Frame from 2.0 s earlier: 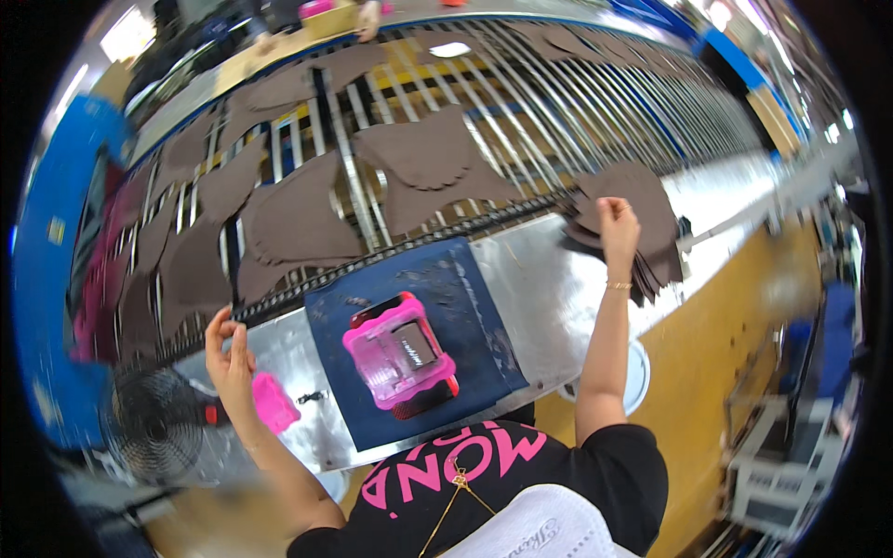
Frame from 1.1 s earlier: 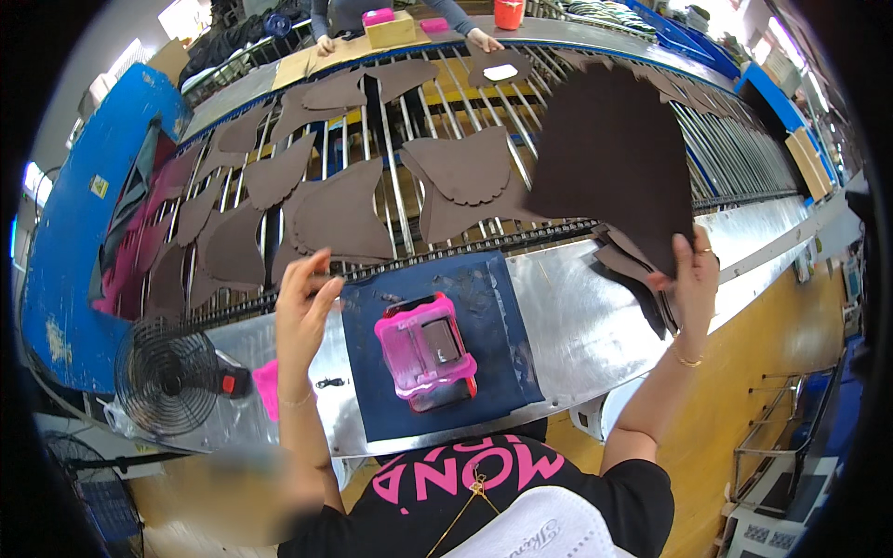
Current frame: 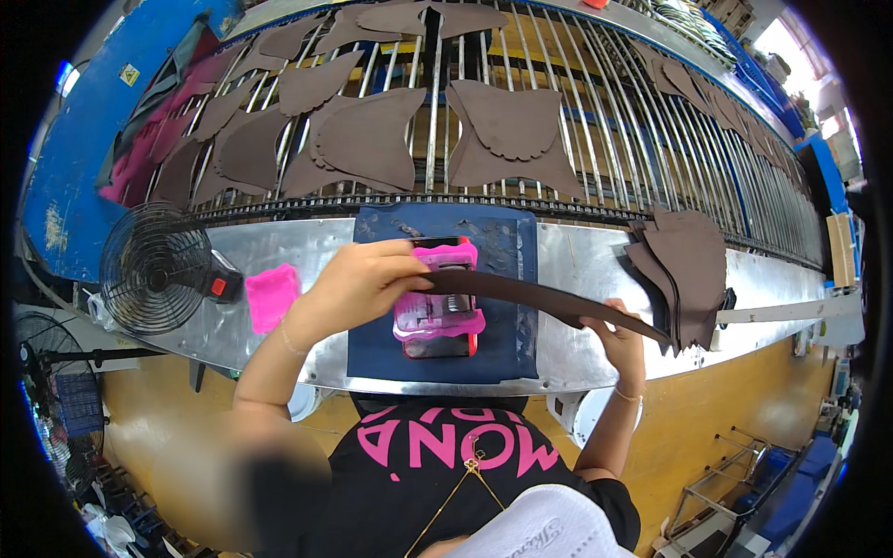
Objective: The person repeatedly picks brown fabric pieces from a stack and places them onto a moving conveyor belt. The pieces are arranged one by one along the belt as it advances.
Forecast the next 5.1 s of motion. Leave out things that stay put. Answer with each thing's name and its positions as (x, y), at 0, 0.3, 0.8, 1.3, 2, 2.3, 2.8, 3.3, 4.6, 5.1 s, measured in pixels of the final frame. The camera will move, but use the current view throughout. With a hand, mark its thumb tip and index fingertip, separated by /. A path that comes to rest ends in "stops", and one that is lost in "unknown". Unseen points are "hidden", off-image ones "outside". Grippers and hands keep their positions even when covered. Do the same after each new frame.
brown scalloped fabric piece: (544, 297) (648, 306) (535, 96) (428, 61) (405, 64) stops
brown scalloped fabric piece: (694, 268) (694, 268) (694, 268) (694, 268) (694, 268) (694, 268) (694, 263) (703, 217) (579, 289) (640, 236)
left hand: (420, 286)/(417, 279) (531, 252)/(526, 248) (508, 8)/outside (308, 116)/(283, 73) (299, 253)/(278, 220) (323, 247)/(306, 210) (348, 255)/(337, 212) (379, 230)/(366, 182) (446, 280)/(449, 266) (588, 190)/(586, 181)
right hand: (586, 323)/(583, 311) (673, 341)/(678, 330) (621, 161)/(623, 152) (451, 101)/(465, 92) (460, 90)/(466, 103) (683, 248)/(692, 252) (689, 304)/(699, 326) (721, 272)/(726, 261) (611, 313)/(612, 304) (728, 294)/(732, 281)

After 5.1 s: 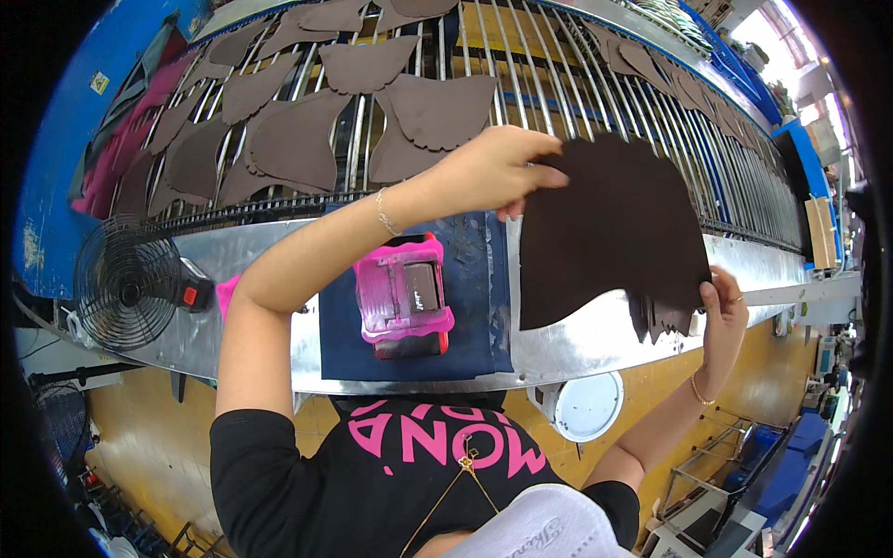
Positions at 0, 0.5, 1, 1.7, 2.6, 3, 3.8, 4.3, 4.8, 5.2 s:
brown scalloped fabric piece: (611, 227) (465, 115) (414, 119) stops
brown scalloped fabric piece: (670, 242) (670, 242) (670, 242) (673, 252) (437, 137) (336, 170) (609, 245) (548, 110) (516, 122) (516, 122)
brown scalloped fabric piece: hidden hidden hidden hidden (660, 260) (660, 260) (660, 260) (660, 260) (660, 260) (665, 240)
left hand: (556, 181)/(554, 172) (419, 131)/(422, 120) (407, 126)/(386, 116) (378, 170)/(379, 152) (285, 196)/(293, 184) (208, 260)/(212, 251) (474, 260)/(481, 234) (275, 212)/(269, 179) (265, 225)/(257, 194) (290, 213)/(287, 181)
right hand: (705, 283)/(709, 269) (661, 300)/(679, 309) (662, 298)/(675, 311) (670, 298)/(688, 297) (508, 243)/(519, 212) (432, 271)/(433, 262) (651, 301)/(655, 287) (541, 156)/(548, 148) (602, 196)/(604, 200) (663, 288)/(680, 298)

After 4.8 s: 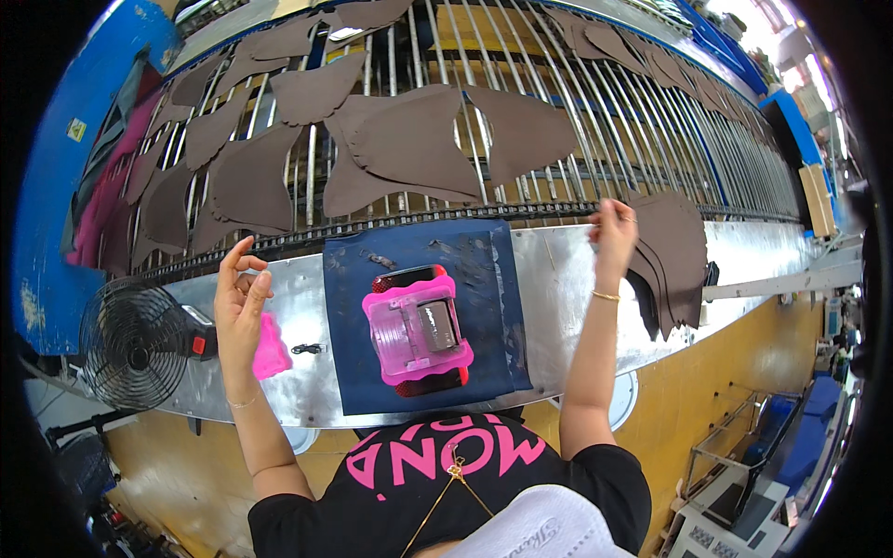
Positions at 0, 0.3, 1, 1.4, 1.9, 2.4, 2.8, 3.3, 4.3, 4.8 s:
brown scalloped fabric piece: (673, 248) (668, 236) (654, 153) (384, 156) (314, 263) (491, 327) (656, 236) (527, 137) (506, 150) (506, 150)
left hand: (266, 275)/(252, 241) (289, 258)/(281, 223) (343, 245)/(332, 203) (264, 278)/(258, 257) (205, 348)/(195, 346) (372, 338)/(371, 328) (503, 298)/(501, 262) (261, 295)/(239, 260) (305, 282)/(284, 250) (297, 289)/(278, 257)
right hand: (607, 199)/(609, 202) (671, 281)/(688, 289) (693, 234)/(696, 224) (499, 260)/(497, 229) (436, 318)/(433, 302) (555, 322)/(547, 311) (690, 279)/(687, 266) (590, 157)/(588, 149) (663, 288)/(680, 293) (678, 282)/(703, 294)

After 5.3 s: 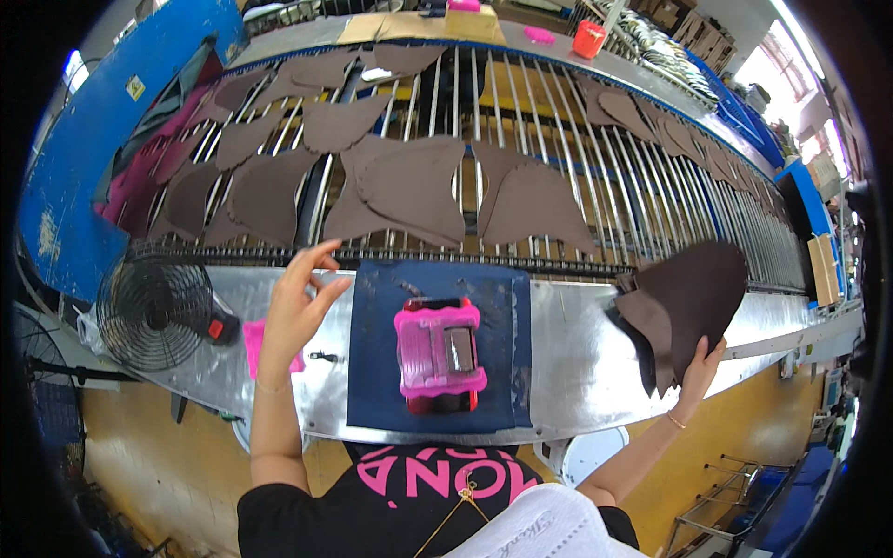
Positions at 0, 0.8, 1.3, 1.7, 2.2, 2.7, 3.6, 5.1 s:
brown scalloped fabric piece: (698, 293) (390, 242) (512, 325) (644, 347) (558, 178) (513, 169) (503, 173) (503, 173)
brown scalloped fabric piece: hidden (660, 315) (660, 315) (660, 315) (660, 315) (660, 315) (671, 305) (462, 336)
left hand: (346, 282)/(337, 244) (243, 313)/(246, 305) (379, 333)/(378, 323) (531, 313)/(530, 311) (603, 88)/(615, 34) (318, 219)/(297, 167) (344, 265)/(324, 217) (374, 337)/(373, 330)
right hand: (705, 338)/(719, 329) (458, 328)/(460, 320) (560, 345)/(558, 337) (673, 378)/(677, 369) (591, 235)/(590, 240) (524, 193)/(520, 194) (672, 342)/(688, 342) (554, 351)/(550, 337)

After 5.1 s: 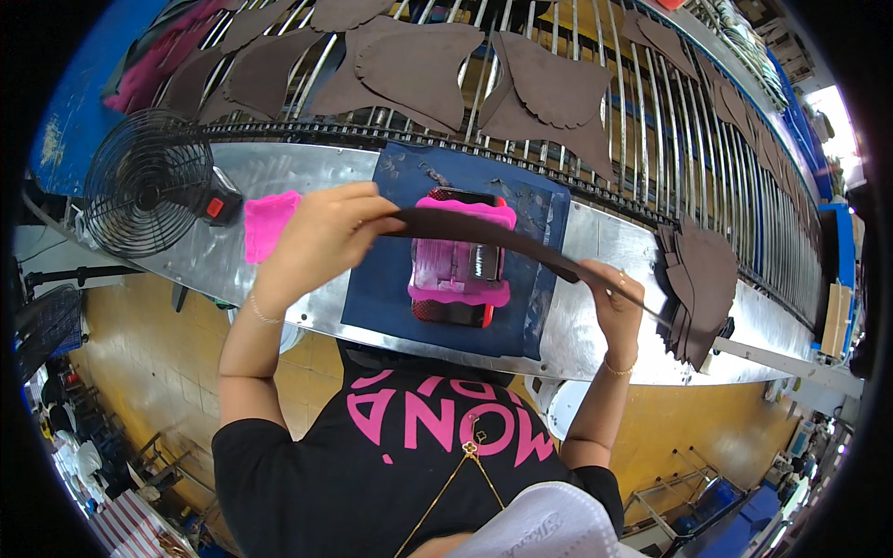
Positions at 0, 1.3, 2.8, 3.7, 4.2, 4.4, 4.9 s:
brown scalloped fabric piece: (502, 237) (554, 91) (527, 82) stops
brown scalloped fabric piece: (709, 276) (709, 276) (497, 238) (669, 227) (455, 12) (454, 10) (446, 10)
left hand: (389, 227)/(389, 218) (522, 89)/(510, 86) (369, 225)/(362, 213) (618, 184)/(622, 173) (434, 40)/(430, 32) (437, 33)/(433, 28) (437, 35)/(435, 36)
right hand: (584, 282)/(583, 266) (692, 320)/(704, 335) (570, 270)/(564, 258) (772, 257)/(773, 237) (738, 269)/(738, 263) (725, 287)/(723, 282) (708, 313)/(710, 312)

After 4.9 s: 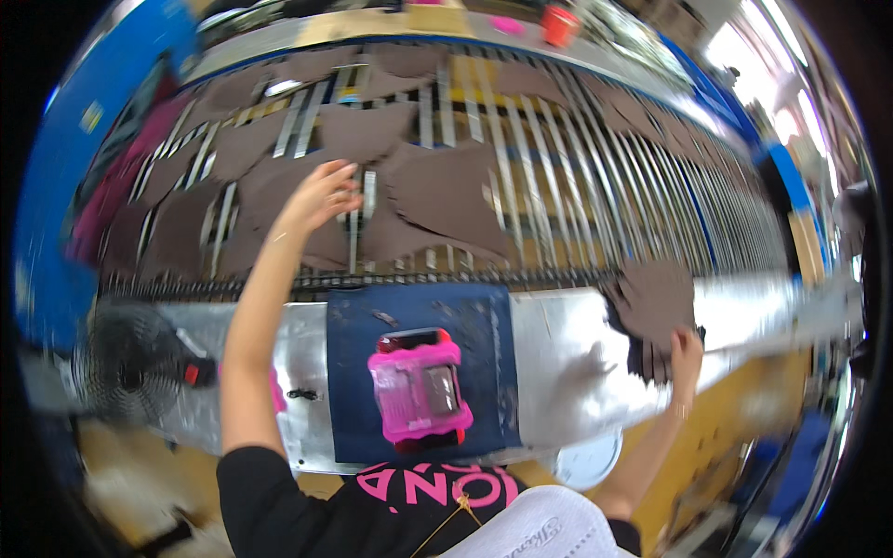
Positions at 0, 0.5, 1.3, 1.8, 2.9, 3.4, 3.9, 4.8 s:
brown scalloped fabric piece: (656, 297) (663, 306) (568, 226) (365, 310) (587, 211) (523, 203) stops
brown scalloped fabric piece: hidden hidden (667, 319) (667, 319) (667, 319) (667, 319) (665, 296) (675, 232)
left hand: (348, 166)/(347, 164) (269, 291)/(274, 276) (381, 286)/(381, 258) (222, 381)/(221, 373) (349, 286)/(334, 237) (266, 306)/(246, 264) (294, 309)/(283, 267) (382, 312)/(372, 256)
right hand: (675, 335)/(677, 331) (668, 342)/(691, 348) (613, 332)/(615, 316) (460, 371)/(453, 368) (577, 266)/(583, 252) (539, 247)/(538, 258) (666, 341)/(677, 350) (700, 304)/(695, 292)

